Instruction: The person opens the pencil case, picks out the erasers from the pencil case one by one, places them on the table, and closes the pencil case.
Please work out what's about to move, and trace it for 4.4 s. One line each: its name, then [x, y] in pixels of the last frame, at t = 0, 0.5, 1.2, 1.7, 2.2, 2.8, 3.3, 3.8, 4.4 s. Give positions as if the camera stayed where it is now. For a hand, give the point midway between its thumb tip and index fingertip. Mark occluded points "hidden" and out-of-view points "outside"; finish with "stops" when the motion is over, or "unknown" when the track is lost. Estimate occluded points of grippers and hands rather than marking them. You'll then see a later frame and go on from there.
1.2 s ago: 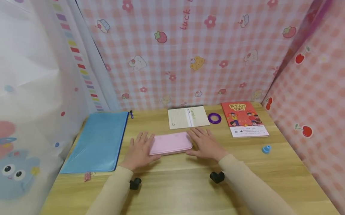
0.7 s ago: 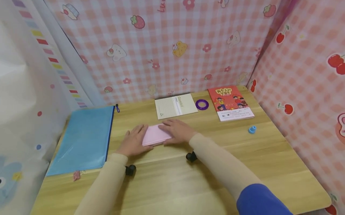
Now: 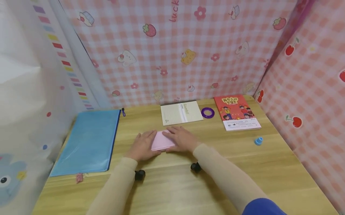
right hand: [164, 140] [163, 140] [161, 142] [163, 142] [174, 142] [175, 133] [176, 120] [178, 118] [179, 122]

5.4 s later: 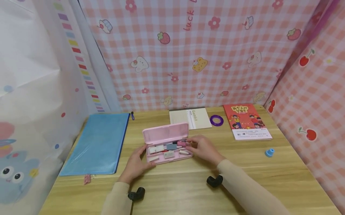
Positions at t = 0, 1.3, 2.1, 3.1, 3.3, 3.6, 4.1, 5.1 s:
pink eraser: [182, 144] [182, 144] [215, 143] stops
right hand: [184, 143] [179, 143] [212, 142] [213, 141] [213, 141] [211, 139] [180, 144] [173, 144]

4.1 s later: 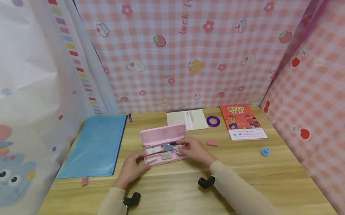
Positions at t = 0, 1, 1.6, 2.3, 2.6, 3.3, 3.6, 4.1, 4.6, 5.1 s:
blue-gray eraser: [168, 148] [168, 148] [168, 148] [175, 143] [195, 144] [210, 151] stops
right hand: [177, 145] [170, 145] [170, 146] [178, 141] [196, 141] [210, 147] [208, 148] [207, 149] stops

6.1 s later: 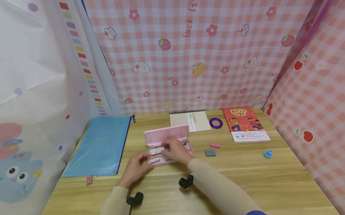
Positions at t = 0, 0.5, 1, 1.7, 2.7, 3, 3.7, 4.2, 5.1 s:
long white eraser: [157, 150] [157, 150] [157, 151] [200, 154] [219, 160] stops
right hand: [161, 147] [160, 148] [159, 148] [200, 151] [219, 157] [219, 157] [216, 157] [215, 158] [193, 151]

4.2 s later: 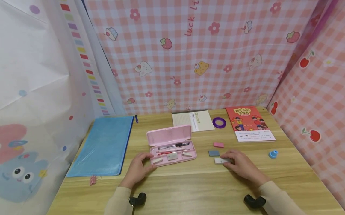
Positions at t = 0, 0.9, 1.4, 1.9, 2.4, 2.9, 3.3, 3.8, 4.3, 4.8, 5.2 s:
small narrow white eraser: [187, 154] [187, 154] [187, 154] [186, 154] [186, 153] [211, 144] [223, 140] stops
right hand: [218, 158] [196, 151] [186, 151] [184, 152] [184, 151] [207, 142] [219, 137] stops

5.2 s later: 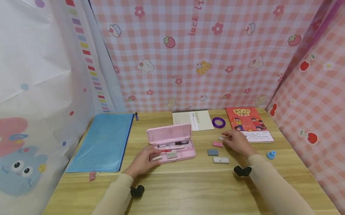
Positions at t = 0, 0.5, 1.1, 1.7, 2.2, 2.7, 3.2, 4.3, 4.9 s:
off-white rectangular eraser: [171, 154] [171, 154] [171, 154] [171, 154] [172, 155] [194, 148] [230, 151] stops
right hand: [218, 136] [204, 139] [181, 148] [173, 150] [172, 152] [194, 146] [227, 148] stops

